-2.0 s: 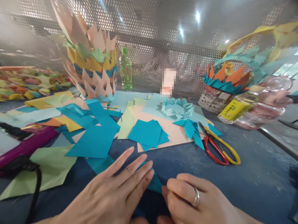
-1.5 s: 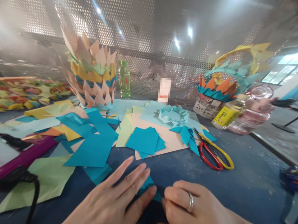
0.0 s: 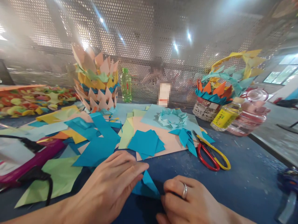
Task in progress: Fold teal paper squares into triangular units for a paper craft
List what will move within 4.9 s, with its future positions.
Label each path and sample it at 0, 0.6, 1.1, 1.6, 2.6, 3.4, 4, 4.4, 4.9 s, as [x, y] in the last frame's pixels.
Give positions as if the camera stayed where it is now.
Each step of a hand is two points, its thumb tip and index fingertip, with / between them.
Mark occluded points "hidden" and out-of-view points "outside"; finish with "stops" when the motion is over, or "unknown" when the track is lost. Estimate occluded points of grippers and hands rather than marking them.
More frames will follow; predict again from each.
folded teal paper unit: [147, 186] [148, 188] [139, 201] [138, 201] [148, 218] [138, 194] [142, 196] [144, 199] [144, 204]
left hand: [138, 173]/[151, 168] [142, 185]/[160, 180] [136, 197]/[151, 189] [145, 177]/[143, 184] [145, 190]/[155, 197] [147, 177]/[146, 172] [151, 184]/[148, 177] [145, 183]/[150, 181] [132, 182]/[149, 185]
right hand: [157, 206]/[171, 217] [161, 204]/[167, 210] [159, 201]/[156, 197] [161, 187]/[155, 183] [160, 194]/[156, 190] [149, 175]/[148, 175] [153, 178]/[153, 178] stops

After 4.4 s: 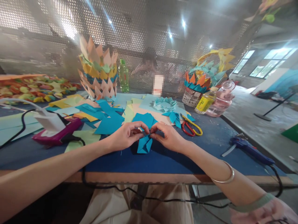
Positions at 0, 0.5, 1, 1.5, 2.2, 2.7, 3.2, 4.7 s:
folded teal paper unit: [145, 144] [146, 142] [151, 153] [150, 138] [149, 137] [150, 135] [149, 137] [147, 137]
left hand: [146, 134]/[148, 135] [138, 134]/[148, 132] [145, 144]/[155, 142] [141, 139]/[145, 140] [143, 134]/[147, 143] [150, 128]/[149, 139] [148, 136]/[151, 139] [144, 134]/[146, 138]
right hand: [150, 135]/[151, 134] [150, 131]/[151, 134] [150, 136]/[151, 138] [150, 134]/[151, 133] [153, 142]/[154, 142] [153, 141]/[154, 143] [153, 141]/[155, 142] [154, 138]/[149, 142]

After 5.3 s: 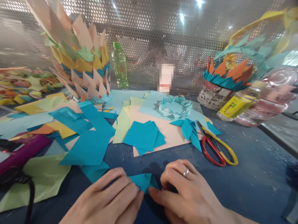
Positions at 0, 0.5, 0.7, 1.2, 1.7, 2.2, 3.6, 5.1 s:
folded teal paper unit: [145, 182] [144, 185] [145, 185] [147, 188] [155, 180] [157, 189] [159, 189] [160, 192]
left hand: [137, 195]/[140, 199] [137, 203]/[138, 208] [136, 206]/[135, 210] [139, 215]/[137, 211] outside/[157, 209] outside/[161, 210] outside/[158, 221] [152, 222]/[159, 219]
right hand: [159, 186]/[153, 193] [171, 190]/[170, 202] [161, 177]/[151, 171] [164, 179]/[143, 186] [166, 191]/[163, 193] [167, 195]/[164, 206] [164, 195]/[168, 203] [170, 187]/[169, 190]

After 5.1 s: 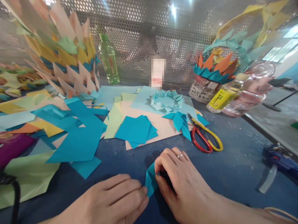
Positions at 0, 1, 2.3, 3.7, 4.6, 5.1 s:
folded teal paper unit: [151, 179] [151, 181] [143, 182] [142, 155] [164, 125] hidden
right hand: [161, 175]/[159, 177] [160, 167]/[159, 157] [158, 166]/[162, 170] [145, 168]/[153, 180] [171, 129]/[167, 130] [165, 133]/[155, 131]

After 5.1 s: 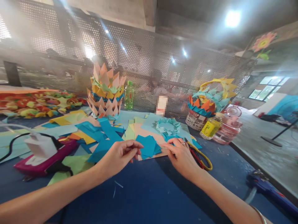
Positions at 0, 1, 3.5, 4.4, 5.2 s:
stack of teal paper squares: [148, 146] [149, 148] [148, 157] [147, 157] [155, 151]
single teal paper square: hidden hidden [148, 157] [148, 157] [149, 143]
left hand: [140, 150]/[143, 149] [137, 145]/[139, 139] unknown
right hand: [168, 149]/[161, 147] [162, 141]/[160, 137] [158, 156]/[156, 156] [158, 155]/[158, 155] [160, 150]/[165, 154]

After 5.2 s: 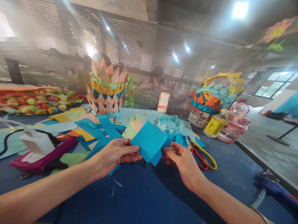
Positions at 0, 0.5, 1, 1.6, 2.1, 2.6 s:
stack of teal paper squares: [156, 149] [156, 149] [157, 149] [154, 143] [153, 147] [150, 137]
single teal paper square: [149, 141] [149, 140] [150, 140] [135, 120] [141, 129] [149, 160]
left hand: [142, 146]/[137, 148] [144, 146]/[139, 150] [145, 147]/[139, 151] [135, 129]/[125, 130] [138, 136]/[130, 135] [144, 157]/[141, 154]
right hand: [161, 148]/[166, 152] [161, 148]/[164, 151] [161, 147]/[164, 150] [163, 144]/[168, 148] [161, 147]/[161, 145] [163, 164]/[155, 165]

